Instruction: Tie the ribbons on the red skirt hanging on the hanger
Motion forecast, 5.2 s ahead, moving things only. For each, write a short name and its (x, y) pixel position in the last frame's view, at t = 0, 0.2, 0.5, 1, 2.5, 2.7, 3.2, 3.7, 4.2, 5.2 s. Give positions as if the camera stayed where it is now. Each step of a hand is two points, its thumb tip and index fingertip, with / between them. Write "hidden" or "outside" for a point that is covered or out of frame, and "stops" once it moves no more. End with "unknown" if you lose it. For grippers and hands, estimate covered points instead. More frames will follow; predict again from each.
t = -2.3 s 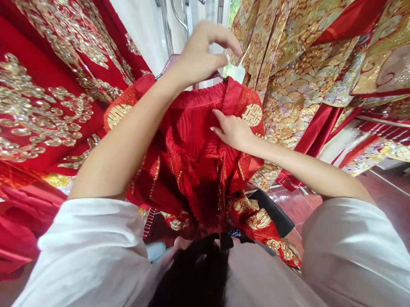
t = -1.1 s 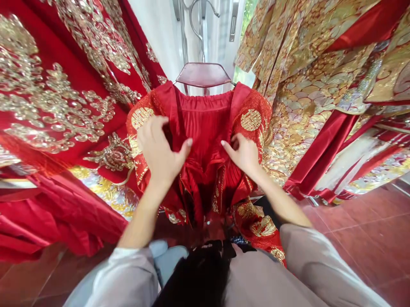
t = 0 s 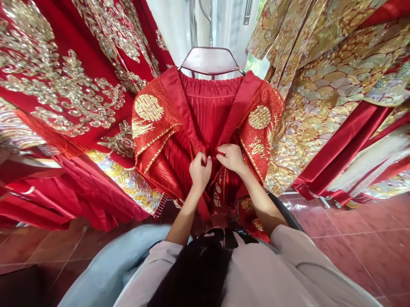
left hand: (208, 161)/(206, 166) (210, 176)/(207, 178) (210, 168)/(208, 165) (210, 190)/(212, 191) (208, 173)/(211, 177) (209, 174)/(212, 176) (211, 180)/(213, 181) (202, 175)/(207, 170) (205, 172)/(209, 177) (207, 162)/(209, 162)
right hand: (218, 156)/(223, 159) (223, 160)/(229, 164) (223, 161)/(227, 166) (210, 191)/(212, 193) (209, 168)/(210, 175) (209, 160)/(207, 165) (207, 157)/(208, 167) (205, 178)/(208, 185) (211, 162)/(211, 172) (208, 171)/(210, 175)

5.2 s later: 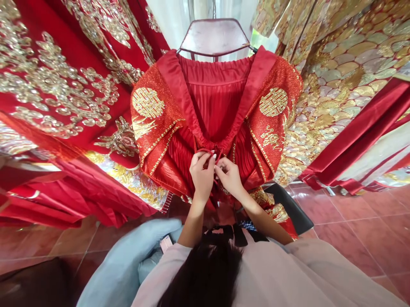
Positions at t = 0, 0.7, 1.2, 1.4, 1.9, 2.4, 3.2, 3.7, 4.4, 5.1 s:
left hand: (213, 157)/(214, 157) (211, 159)/(197, 160) (175, 167)/(164, 164) (165, 170)/(157, 169) (216, 157)/(216, 167) (133, 100)/(138, 109) (213, 123)/(211, 127) (183, 81)/(163, 78) (209, 68)/(198, 77) (206, 87)/(204, 91)
right hand: (214, 166)/(216, 170) (213, 167)/(214, 170) (212, 169)/(215, 173) (216, 169)/(219, 173) (218, 163)/(219, 165) (277, 112)/(274, 105) (231, 117)/(229, 122) (255, 71)/(258, 80) (217, 57)/(212, 67) (212, 82)/(211, 86)

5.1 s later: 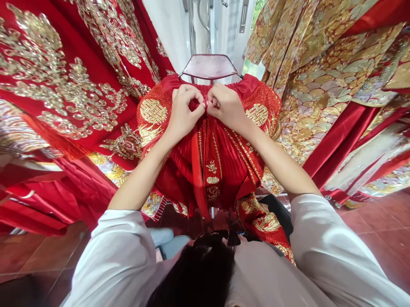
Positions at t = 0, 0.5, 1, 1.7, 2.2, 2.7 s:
red pleated skirt with gold embroidery and ribbons: (209, 148) (207, 148) (207, 148) (206, 146) (214, 142) (220, 142)
left hand: (202, 103)/(200, 106) (194, 97)/(189, 104) (193, 94)/(180, 105) (185, 81)/(170, 90) (189, 85)/(170, 94) (187, 81)/(171, 96)
right hand: (206, 100)/(206, 102) (208, 94)/(215, 99) (219, 106)/(218, 96) (263, 89)/(262, 100) (286, 82)/(273, 103) (280, 90)/(272, 107)

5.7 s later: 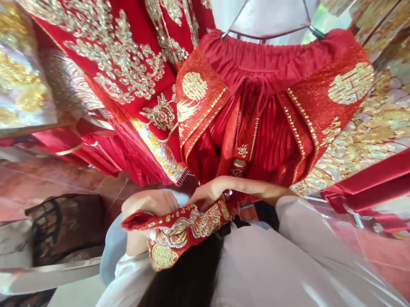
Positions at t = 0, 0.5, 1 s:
red jacket with gold embroidery: (183, 229) (96, 186) hidden
right hand: (203, 207)/(194, 211) (211, 182)/(205, 169) (190, 142)/(191, 152)

